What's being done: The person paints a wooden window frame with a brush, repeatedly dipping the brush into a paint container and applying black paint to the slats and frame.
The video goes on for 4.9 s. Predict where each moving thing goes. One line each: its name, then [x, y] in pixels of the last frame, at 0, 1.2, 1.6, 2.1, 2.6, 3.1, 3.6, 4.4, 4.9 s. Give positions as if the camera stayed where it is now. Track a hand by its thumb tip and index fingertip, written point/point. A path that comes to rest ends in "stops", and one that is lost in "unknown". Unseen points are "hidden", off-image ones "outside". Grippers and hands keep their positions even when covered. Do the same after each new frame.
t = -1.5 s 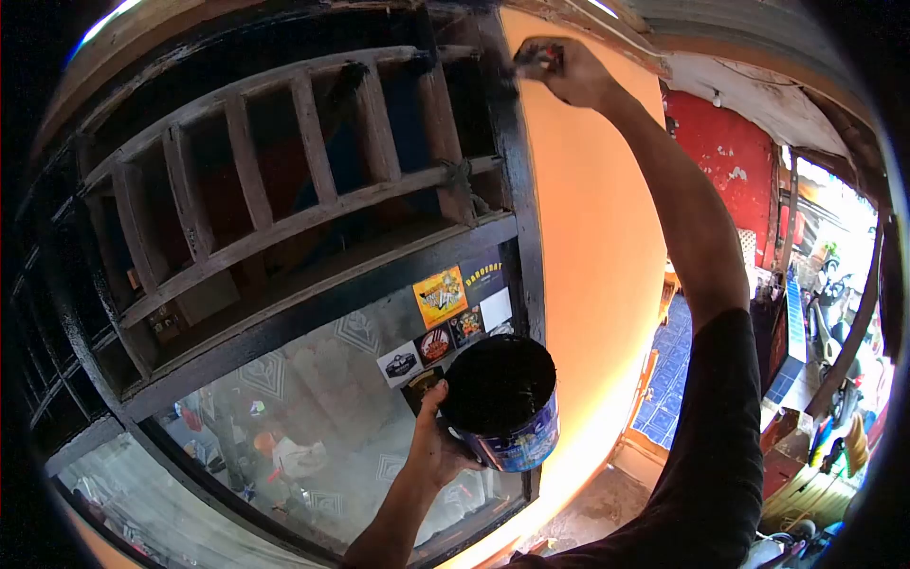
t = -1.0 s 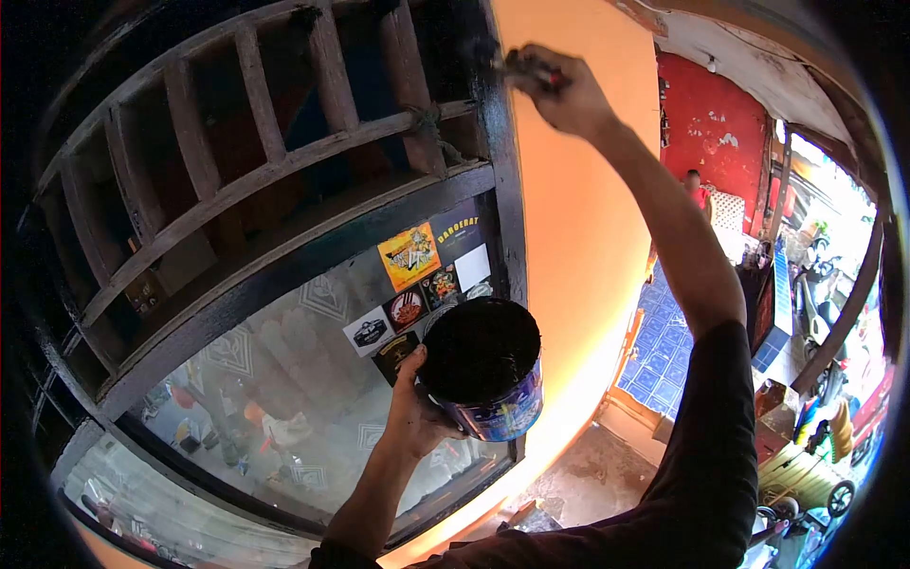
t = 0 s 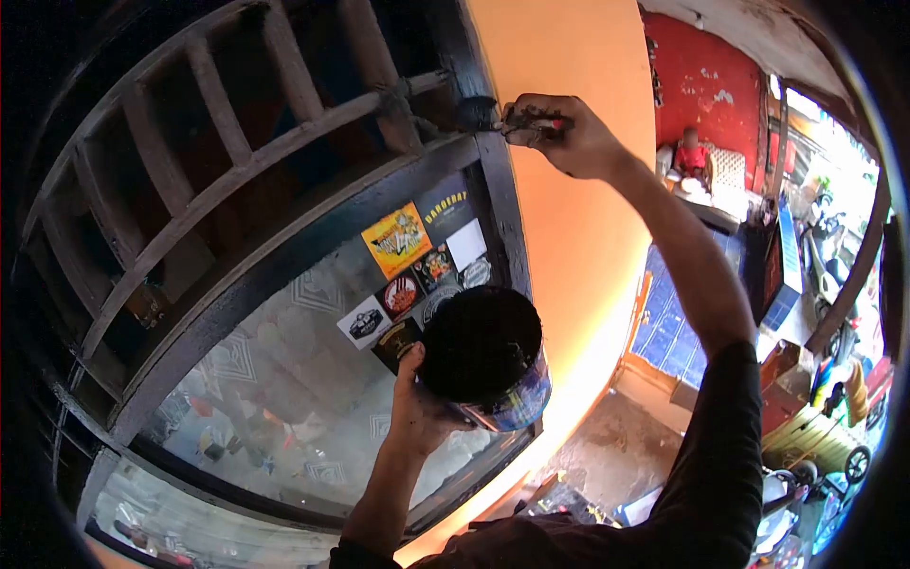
blue paint can: [486, 358] [491, 349] [494, 341] [506, 344] [495, 359] [509, 353] [512, 355] [498, 364] [496, 363]
paintbrush: [509, 119] [491, 18] [502, 67] [512, 130] outside outside outside outside outside
left hand: [416, 347]/[461, 338] [423, 337]/[465, 336] [426, 331]/[468, 324] [437, 337]/[480, 334] [428, 348]/[466, 345] [443, 340]/[474, 344] [446, 343]/[479, 341] [437, 350]/[466, 355] [435, 349]/[463, 351]
right hand: [512, 133]/[510, 122] [485, 25]/[486, 13] outside [520, 140]/[514, 126] outside outside outside outside outside

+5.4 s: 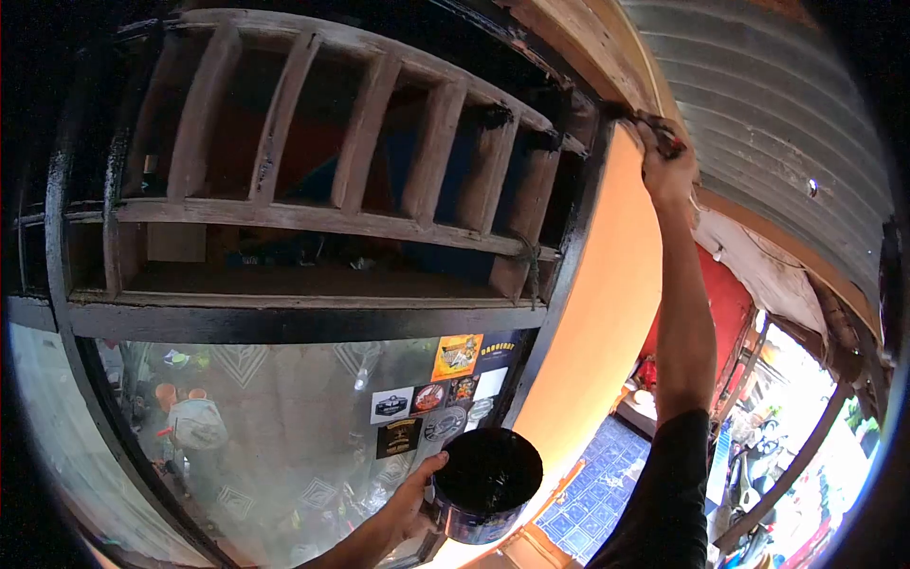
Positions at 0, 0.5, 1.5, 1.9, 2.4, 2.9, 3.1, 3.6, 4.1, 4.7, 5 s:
blue paint can: [486, 484] [481, 486] [445, 552] [422, 551] [401, 561] [390, 561] [386, 564] [369, 562] [356, 562] outside [380, 566]
paintbrush: [643, 124] [641, 236] [522, 542] [519, 524] [489, 535] [462, 552] [459, 560] [434, 554] [419, 555] [444, 563] [472, 566]
left hand: [445, 455]/[449, 467] [442, 460]/[444, 471] [424, 535]/[443, 538] [378, 538]/[411, 542] [362, 552]/[383, 553] [350, 556]/[368, 560] [344, 563]/[345, 558] [330, 568]/[333, 567] [322, 568]/[321, 560] [338, 564]/[346, 562] [339, 555]/[353, 557]
right hand: [634, 128]/[639, 127] [647, 244]/[652, 244] [540, 537]/[531, 538] [537, 517]/[532, 519] [509, 526]/[499, 530] [485, 550]/[479, 547] [479, 555]/[475, 552] [447, 545]/[445, 543] [428, 549]/[426, 547] [452, 555]/[447, 565] [491, 559]/outside

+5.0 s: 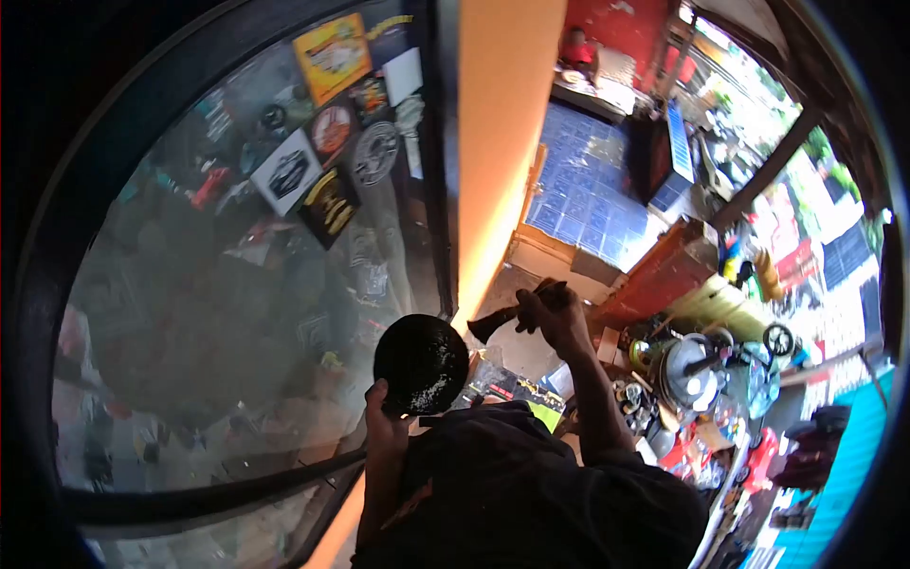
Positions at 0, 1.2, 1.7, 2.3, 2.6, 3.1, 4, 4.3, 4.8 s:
blue paint can: [421, 366] [435, 357] [431, 355] [431, 347] [424, 351] [418, 355] [430, 353] [427, 356] [424, 361]
paintbrush: [509, 313] [536, 299] [518, 297] [525, 251] [483, 171] [479, 159] [470, 204] [465, 193] [453, 216]
left hand: [379, 386]/[392, 374] [388, 376]/[403, 363] [395, 373]/[400, 362] [389, 360]/[408, 347] [385, 366]/[403, 350] [380, 374]/[397, 356] [390, 372]/[408, 354] [388, 380]/[398, 371] [382, 384]/[395, 366]
right hand: [524, 294]/[526, 311] [562, 285]/[559, 292] [541, 288]/[538, 289] [543, 254]/[538, 249] [492, 197]/[493, 186] [495, 161]/[489, 167] [485, 206]/[480, 204] [467, 192]/[471, 189] [461, 214]/[463, 211]

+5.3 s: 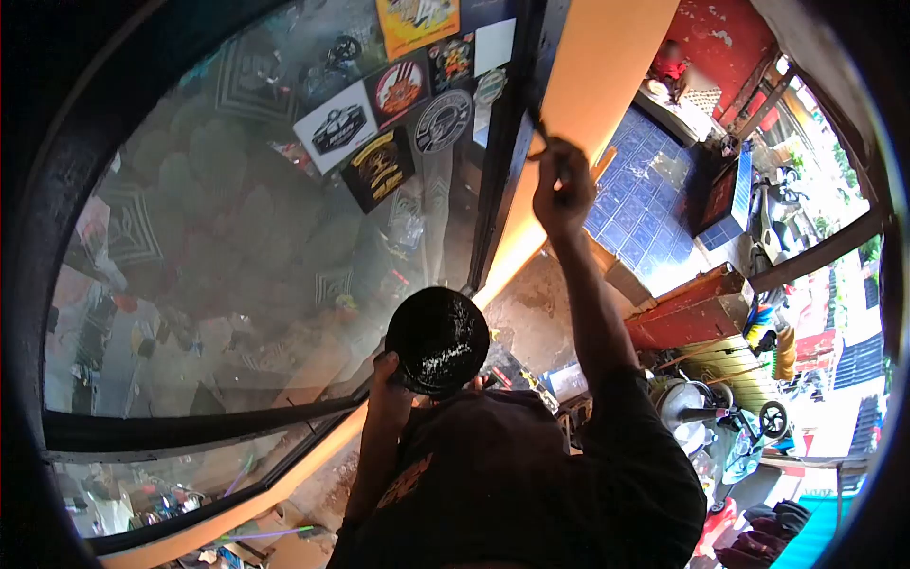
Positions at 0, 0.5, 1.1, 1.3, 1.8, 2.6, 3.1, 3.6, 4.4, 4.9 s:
blue paint can: [438, 341] [445, 332] [456, 327] [455, 326] [452, 320] [454, 317] [452, 316] [428, 341] stops
paintbrush: [540, 131] [580, 86] [580, 86] outside outside outside [504, 238] [441, 336] stops
left hand: [391, 354]/[411, 337] [400, 343]/[423, 324] [409, 339]/[431, 322] [409, 340]/[430, 320] [406, 332]/[425, 314] [409, 335]/[418, 321] [407, 336]/[408, 326] [402, 353]/[386, 352] [405, 350]/[389, 353] [409, 345]/[397, 349]
right hand: [552, 154]/[554, 147] [599, 81]/[595, 83] [589, 70]/[593, 81] [651, 5]/[647, 6] outside outside [534, 245]/[531, 226] [444, 340]/[426, 328] [445, 336]/[435, 327] [446, 342]/[437, 335]

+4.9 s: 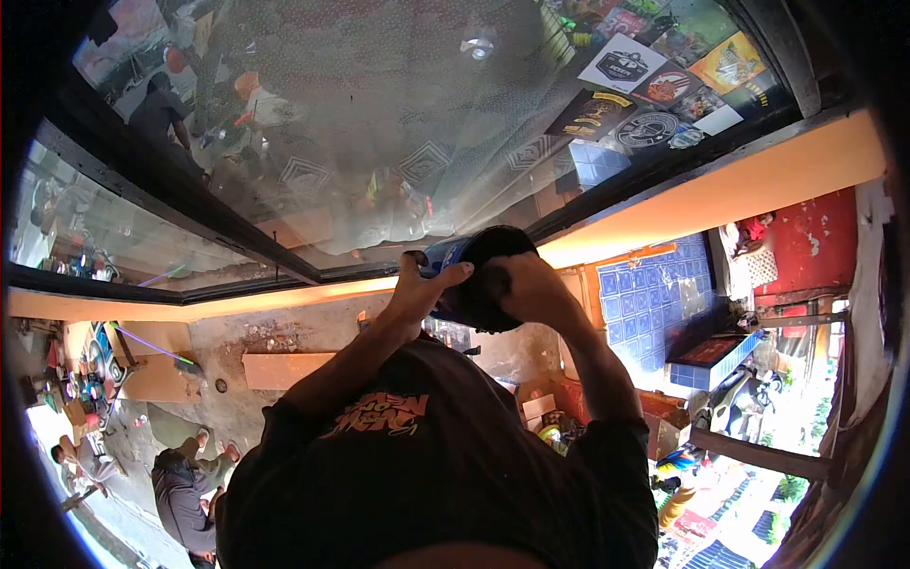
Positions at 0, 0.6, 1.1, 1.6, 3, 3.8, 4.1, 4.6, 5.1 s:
blue paint can: [483, 277] [481, 275] [461, 269] [505, 275] [675, 240] [695, 234] [666, 235] [647, 231] [631, 232]
paintbrush: [496, 280] [506, 275] [493, 265] [547, 274] [776, 231] [847, 200] hidden hidden hidden
left hand: [467, 265]/[436, 260] [467, 264]/[439, 255] [450, 260]/[422, 251] [488, 262]/[456, 243] [693, 191]/[642, 194] [711, 188]/[672, 190] [677, 194]/[633, 198] [650, 187]/[613, 190] [631, 193]/[589, 188]
right hand: [494, 286]/[488, 276] [500, 281]/[500, 268] [492, 267]/[500, 257] [542, 273]/[556, 259] [801, 253]/[785, 240] [849, 241]/[848, 214] unknown

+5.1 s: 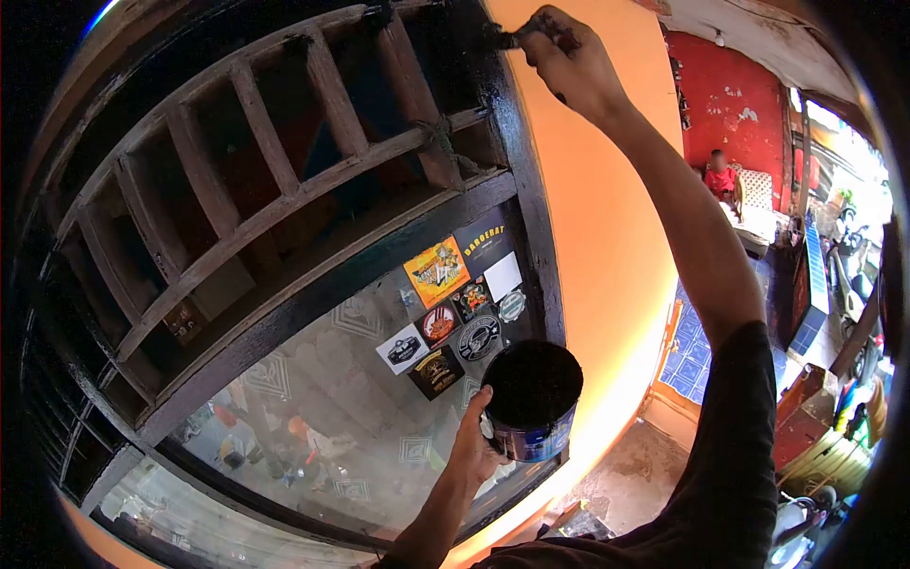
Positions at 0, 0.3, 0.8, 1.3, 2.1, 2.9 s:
blue paint can: [532, 398] [540, 399] [529, 413] [501, 426] [479, 435] [474, 445]
paintbrush: [520, 38] [527, 73] outside hidden hidden hidden
left hand: [485, 391]/[495, 395] [495, 389]/[505, 394] [483, 403]/[506, 402] [454, 424]/[479, 419] [446, 433]/[470, 427] [466, 438]/[463, 423]
right hand: [528, 35]/[528, 41] [532, 45]/[539, 55] outside outside outside outside

